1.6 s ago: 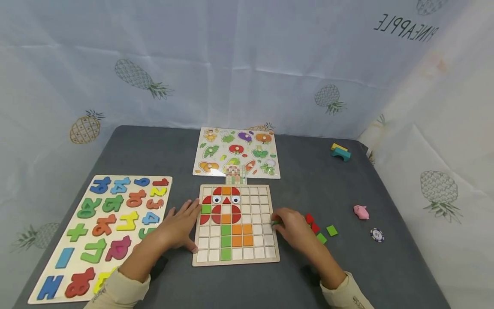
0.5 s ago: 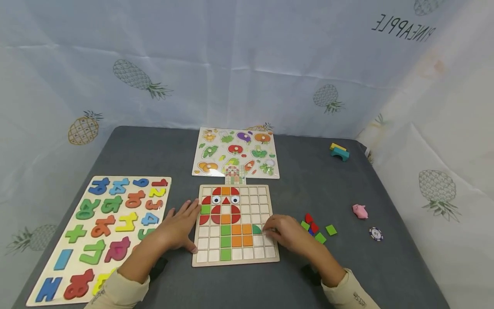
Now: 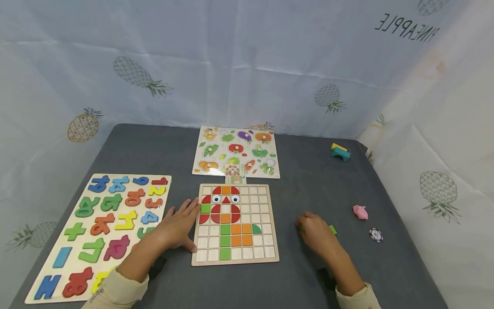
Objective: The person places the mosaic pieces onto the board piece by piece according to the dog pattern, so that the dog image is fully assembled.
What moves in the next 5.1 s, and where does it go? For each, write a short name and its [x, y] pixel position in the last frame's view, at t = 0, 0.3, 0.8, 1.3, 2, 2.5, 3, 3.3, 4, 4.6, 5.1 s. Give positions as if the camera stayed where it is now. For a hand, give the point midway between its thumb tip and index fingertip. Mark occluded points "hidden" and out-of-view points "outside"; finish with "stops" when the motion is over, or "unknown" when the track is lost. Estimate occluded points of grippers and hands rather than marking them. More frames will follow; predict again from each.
green square mosaic piece: [302, 228] [291, 231] [274, 235] [258, 239] stops
green square mosaic piece: [333, 229] [333, 229] [333, 229] [333, 229] [330, 229] [273, 249] [259, 252] stops
red quarter-circle mosaic piece: [309, 219] [309, 219] [309, 219] [309, 219] [309, 219] [309, 219] [309, 219] [309, 219] [306, 218] [273, 204] [246, 207]
right hand: [300, 232] [288, 236] [256, 247] [257, 248] [333, 231] [275, 250] [257, 259] [260, 260] [306, 224] [272, 206] [244, 209]

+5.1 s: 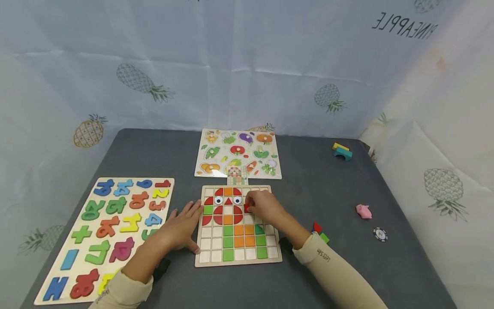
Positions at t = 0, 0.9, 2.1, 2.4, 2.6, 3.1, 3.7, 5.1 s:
green square mosaic piece: [324, 238] [324, 238] [324, 238] [324, 238] [324, 238] [324, 238] [324, 238] [248, 209]
right hand: [246, 210] [293, 215] [246, 206] [244, 199] [244, 201] [290, 208] [315, 229] [247, 210]

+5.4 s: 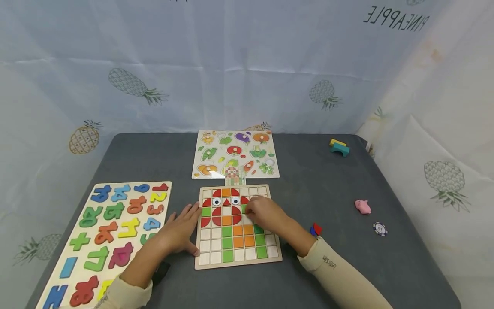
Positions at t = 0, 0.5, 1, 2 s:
red quarter-circle mosaic piece: [317, 229] [316, 228] [314, 221] [246, 219]
right hand: [248, 216] [315, 226] [313, 225] [244, 221]

